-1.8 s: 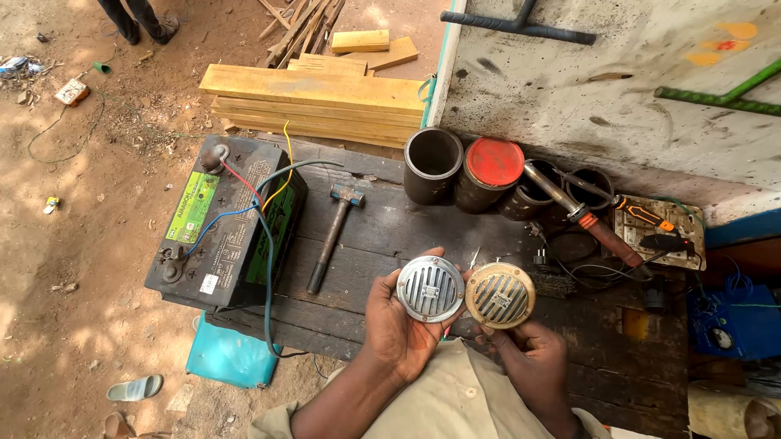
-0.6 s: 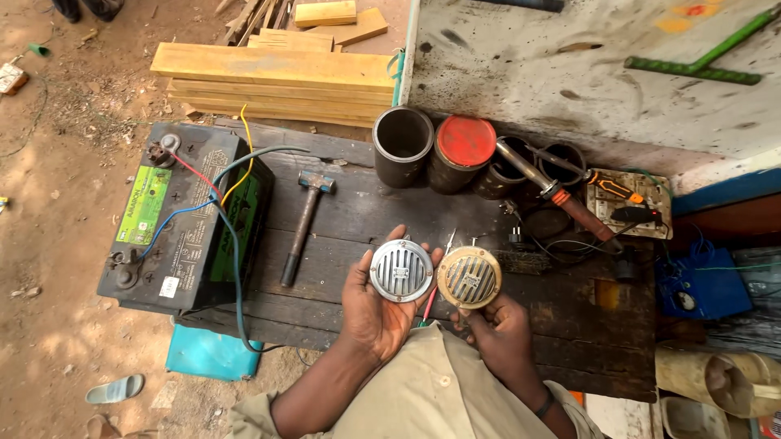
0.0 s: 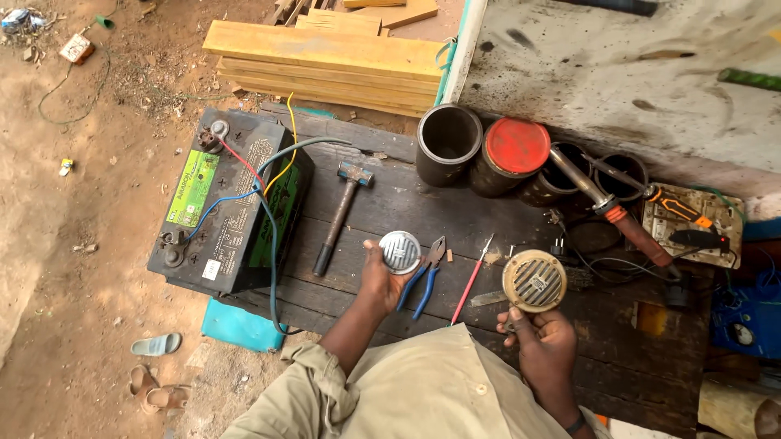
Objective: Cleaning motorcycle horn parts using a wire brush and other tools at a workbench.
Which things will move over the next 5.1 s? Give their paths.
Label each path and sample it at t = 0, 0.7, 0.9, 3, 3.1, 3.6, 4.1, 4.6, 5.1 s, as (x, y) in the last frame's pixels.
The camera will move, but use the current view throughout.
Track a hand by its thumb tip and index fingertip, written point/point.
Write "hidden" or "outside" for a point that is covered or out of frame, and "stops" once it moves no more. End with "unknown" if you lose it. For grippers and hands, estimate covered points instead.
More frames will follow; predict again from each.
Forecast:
silver round horn with slotted grille: (399, 252) (381, 222) (381, 227) (380, 243) stops
gold round horn with slotted grille: (535, 280) (522, 274) (522, 273) (453, 320) (466, 339) (470, 343) (476, 353) (456, 328) (458, 343)
wire brush with green back: (577, 279) (577, 279) (577, 279) (574, 307) (593, 331) (597, 337) (530, 309) (507, 337) (537, 370)
left hand: (366, 241)/(394, 238) (366, 222)/(367, 222) (366, 229)/(367, 227) (464, 379)/(480, 300) (474, 382)/(496, 325) (496, 384)/(502, 324) (500, 390)/(503, 337) (487, 363)/(490, 318) (495, 379)/(487, 333)
right hand: (513, 311)/(511, 306) (505, 303)/(499, 301) (505, 302)/(501, 301) (573, 306)/(603, 308) (597, 326)/(600, 322) (683, 357)/(586, 320) (522, 357)/(551, 265) (497, 375)/(496, 310) (531, 405)/(525, 344)

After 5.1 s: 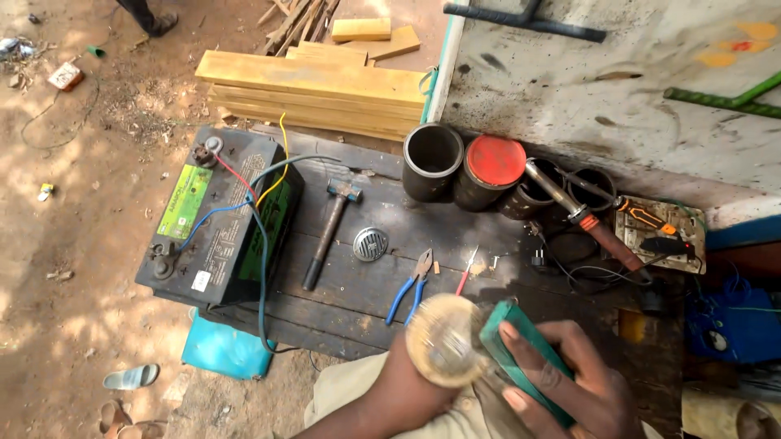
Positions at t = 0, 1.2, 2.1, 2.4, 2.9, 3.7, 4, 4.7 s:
gold round horn with slotted grille: (447, 340) (445, 348) (455, 353) (448, 350) (456, 344) (446, 346) (446, 345) (463, 349)
wire brush with green back: (519, 361) (552, 382) (524, 338) (514, 338) (525, 339) (518, 352) (522, 361) (597, 347)
left hand: (481, 372)/(474, 330) (489, 390)/(476, 351) (478, 398)/(457, 339) (477, 392)/(464, 336) (479, 368)/(471, 320) (478, 378)/(470, 331) (478, 369)/(468, 322) (490, 379)/(481, 326)
right hand: (513, 390)/(506, 332) (557, 410)/(581, 335) (525, 346)/(543, 265) (511, 342)/(533, 268) (522, 335)/(548, 271) (513, 365)/(544, 291) (516, 374)/(548, 302) (607, 353)/(641, 286)

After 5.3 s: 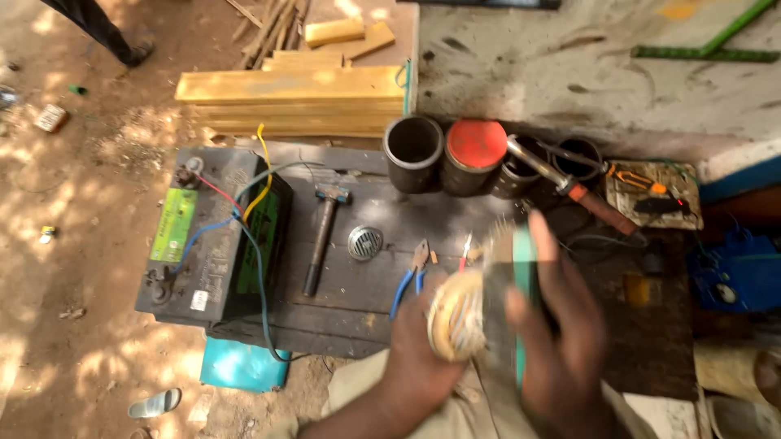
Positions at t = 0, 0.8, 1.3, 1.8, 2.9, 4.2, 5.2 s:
gold round horn with slotted grille: (459, 317) (476, 331) (506, 373) (490, 345) (464, 327) hidden (449, 319)
wire brush with green back: (512, 305) (514, 292) (510, 271) (527, 284) (482, 294) (431, 331) (555, 335)
left hand: (480, 331)/(464, 286) (502, 366)/(508, 326) (510, 404)/(512, 360) (503, 389)/(504, 346) (483, 354)/(486, 314) (469, 358)/(471, 323) (459, 346)/(449, 313)
right hand: (514, 293)/(540, 222) (503, 309)/(514, 243) (511, 276)/(511, 211) (525, 284)/(526, 220) (474, 322)/(462, 258) (421, 358)/(399, 293) (558, 320)/(547, 299)

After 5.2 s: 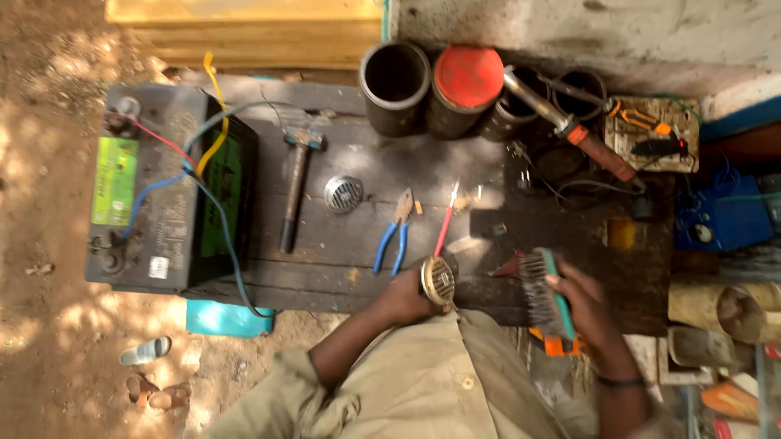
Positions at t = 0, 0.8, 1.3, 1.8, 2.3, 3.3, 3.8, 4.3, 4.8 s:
gold round horn with slotted grille: (438, 280) (481, 290) (475, 286) (472, 283) stops
wire brush with green back: (548, 294) (506, 289) (510, 294) (493, 288) (487, 280) (484, 253) (488, 258) (497, 268) (498, 275)
left hand: (449, 308)/(438, 273) (470, 295)/(464, 267) (471, 304)/(454, 285) (465, 284)/(472, 306) (465, 286)/(459, 306) (469, 282)/(457, 304) (464, 281)/(452, 298) (462, 287)/(454, 293) (465, 280)/(450, 290)
right hand: (553, 279)/(541, 256) (486, 296)/(507, 268) (512, 289)/(514, 262) (490, 298)/(492, 263) (482, 286)/(483, 254) (482, 252)/(484, 225) (487, 260)/(492, 233) (500, 270)/(502, 243) (501, 277)/(505, 249)

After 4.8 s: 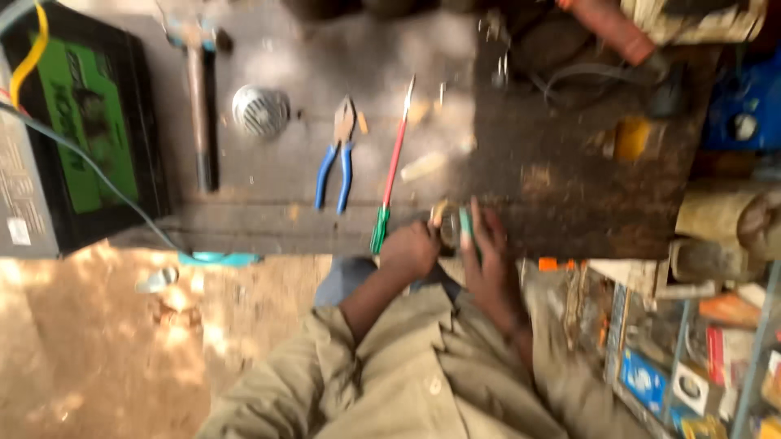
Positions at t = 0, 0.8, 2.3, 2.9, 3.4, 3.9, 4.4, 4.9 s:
gold round horn with slotted grille: (444, 223) (444, 221) (443, 228) (437, 220) (448, 218) (449, 225) (449, 230) (446, 245)
wire brush with green back: (464, 229) (462, 218) (464, 243) (452, 227) (465, 207) (465, 198) (463, 200) (473, 235)
left hand: (437, 224)/(422, 233) (435, 223)/(423, 243) (431, 229)/(416, 237) (431, 224)/(419, 234) (441, 222)/(427, 233) (439, 232)/(440, 247) (445, 234)/(436, 245) (449, 234)/(430, 249)
right hand: (467, 233)/(476, 197) (464, 228)/(475, 195) (461, 253)/(469, 218) (445, 237)/(454, 197) (460, 206)/(470, 172) (461, 205)/(468, 169) (453, 215)/(466, 180) (470, 233)/(485, 204)

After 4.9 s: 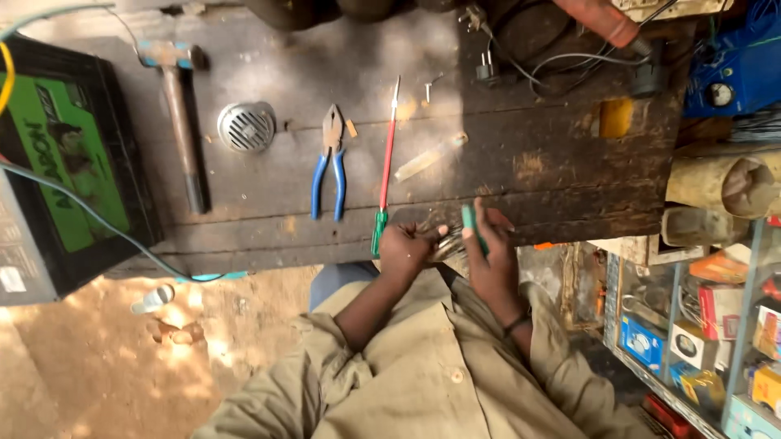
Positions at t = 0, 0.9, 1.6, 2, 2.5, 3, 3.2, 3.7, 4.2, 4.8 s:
gold round horn with slotted grille: (444, 241) (438, 195) (433, 194) (437, 195) (433, 200) stops
wire brush with green back: (470, 229) (456, 204) (451, 211) (456, 203) (451, 192) (450, 204) (452, 189) (451, 211) (453, 189) (452, 217)
left hand: (446, 230)/(428, 247) (429, 170)/(435, 166) (424, 175)/(444, 155) (435, 175)/(453, 150) (426, 168)/(450, 162) (429, 169)/(451, 158) (427, 172)/(450, 159) (425, 179)/(450, 162) (427, 177)/(448, 157) (421, 176)/(440, 156)
right hand: (467, 228)/(479, 197) (455, 203)/(473, 170) (449, 196)/(462, 164) (455, 193)/(462, 165) (450, 192)/(457, 162) (448, 199)/(458, 166) (452, 192)/(461, 163) (450, 204)/(459, 174) (453, 187)/(460, 160) (449, 211)/(459, 177)

